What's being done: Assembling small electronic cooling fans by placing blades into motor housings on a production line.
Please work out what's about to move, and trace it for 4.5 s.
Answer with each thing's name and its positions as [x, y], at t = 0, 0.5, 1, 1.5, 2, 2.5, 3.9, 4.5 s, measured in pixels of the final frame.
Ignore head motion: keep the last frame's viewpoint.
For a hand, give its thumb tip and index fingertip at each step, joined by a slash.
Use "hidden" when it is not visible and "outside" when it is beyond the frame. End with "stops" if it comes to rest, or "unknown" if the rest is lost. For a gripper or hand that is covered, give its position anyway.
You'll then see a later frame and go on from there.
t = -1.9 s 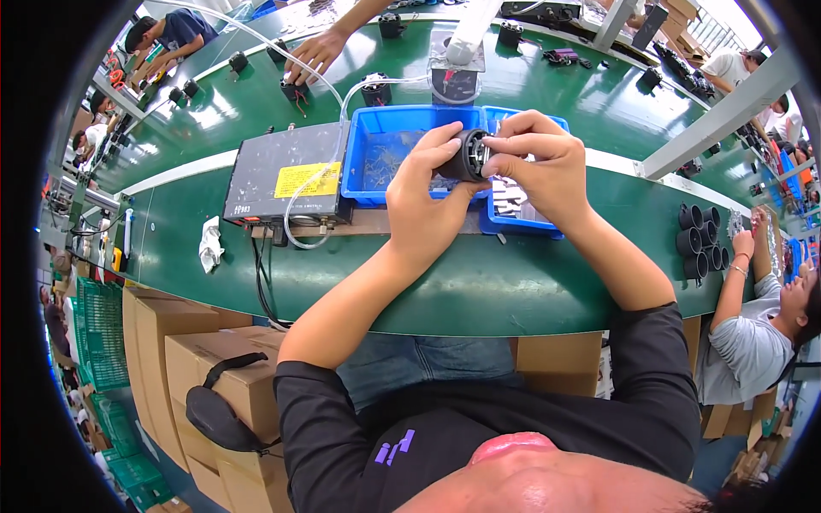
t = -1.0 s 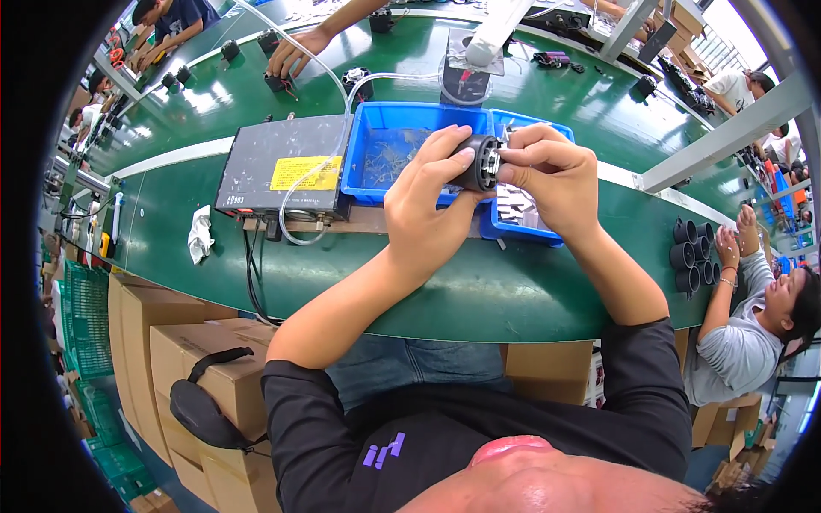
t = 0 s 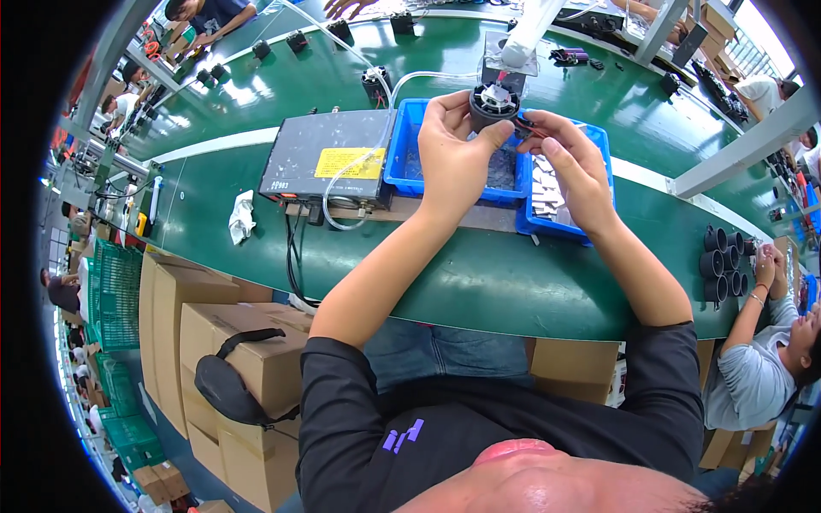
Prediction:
black cylindrical motor housing: [494, 108] [494, 98] [537, 110] [612, 93] [434, 75] stops
black cylindrical motor housing: hidden hidden hidden [686, 162] [686, 162] [686, 162] [632, 77] [507, 147]
left hand: [507, 130]/[471, 98] [505, 126]/[470, 92] [539, 182]/[514, 133] [571, 307]/[592, 300] [559, 334]/[576, 333] [558, 333]/[576, 333] [532, 185]/[538, 162] [515, 167]/[510, 120]
right hand: [543, 140]/[527, 115] [554, 145]/[523, 110] [579, 117]/[570, 109] [611, 108]/[608, 109] [636, 123]/[630, 123] [636, 124]/[634, 124] [615, 96]/[628, 67] [519, 191]/[507, 136]

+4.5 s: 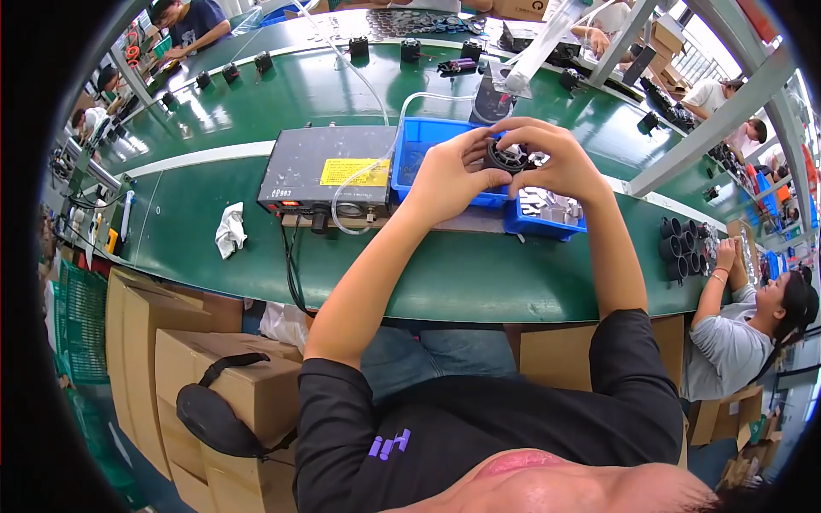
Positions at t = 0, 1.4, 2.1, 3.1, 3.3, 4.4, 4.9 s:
black cylindrical motor housing: [508, 154] [478, 106] [490, 137] [523, 178] [522, 177] [524, 163] [517, 162]
small silver-white piece: hidden hidden [521, 134] [536, 151] [529, 157] hidden hidden
left hand: [507, 173]/[499, 136] [477, 130]/[462, 94] [490, 161]/[477, 115] [502, 196]/[517, 155] [500, 196]/[515, 156] [504, 180]/[516, 139] [503, 178]/[513, 143]
right hand: [509, 195]/[499, 148] [517, 138]/[506, 107] [537, 166]/[533, 154] [549, 160]/[547, 154] [531, 177]/[528, 171] [523, 166]/[513, 128] [513, 162]/[510, 137]

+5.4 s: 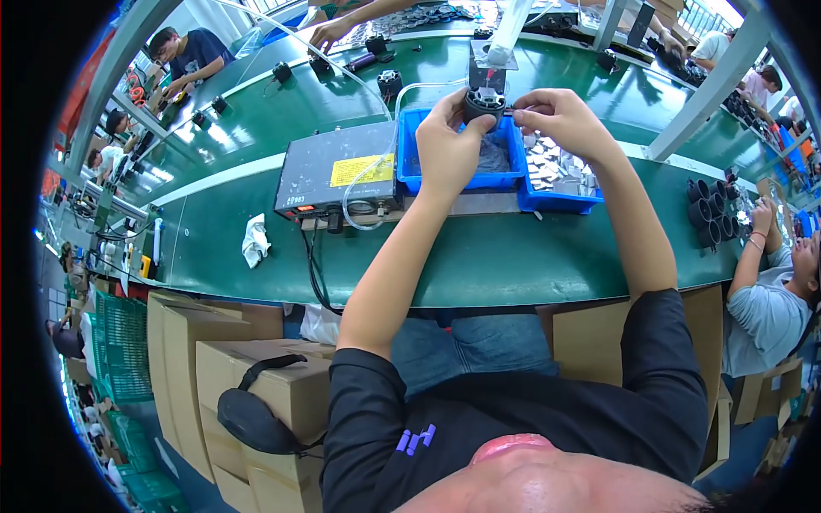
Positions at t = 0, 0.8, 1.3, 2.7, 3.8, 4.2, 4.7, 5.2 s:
black cylindrical motor housing: [484, 108] [538, 58] [625, 92] hidden [417, 80] stops
left hand: [488, 126]/[468, 95] [555, 193]/[557, 165] [560, 272]/[567, 264] [452, 247]/[438, 238] [450, 272]/[444, 248] [381, 264]/[392, 247] [387, 255]/[399, 239] [388, 251]/[398, 231]
right hand: [515, 118]/[516, 113] [587, 75]/[581, 70] [568, 99]/[569, 106] [600, 128]/[600, 137] [580, 113]/[588, 130] [574, 120]/[579, 133] [569, 123]/[574, 131] [574, 129]/[578, 131]

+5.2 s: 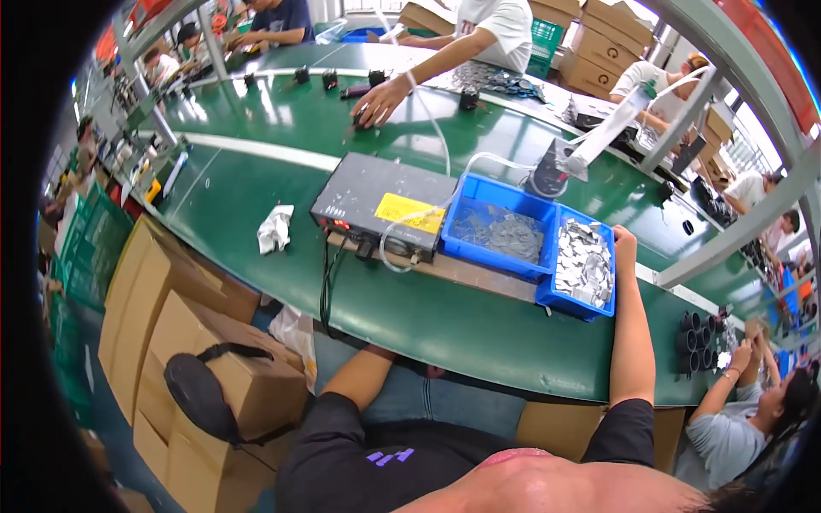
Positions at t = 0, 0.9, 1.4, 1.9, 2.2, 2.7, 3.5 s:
right hand: [600, 236]/[602, 239] [610, 225]/[611, 223] [607, 229]/[605, 224] unknown

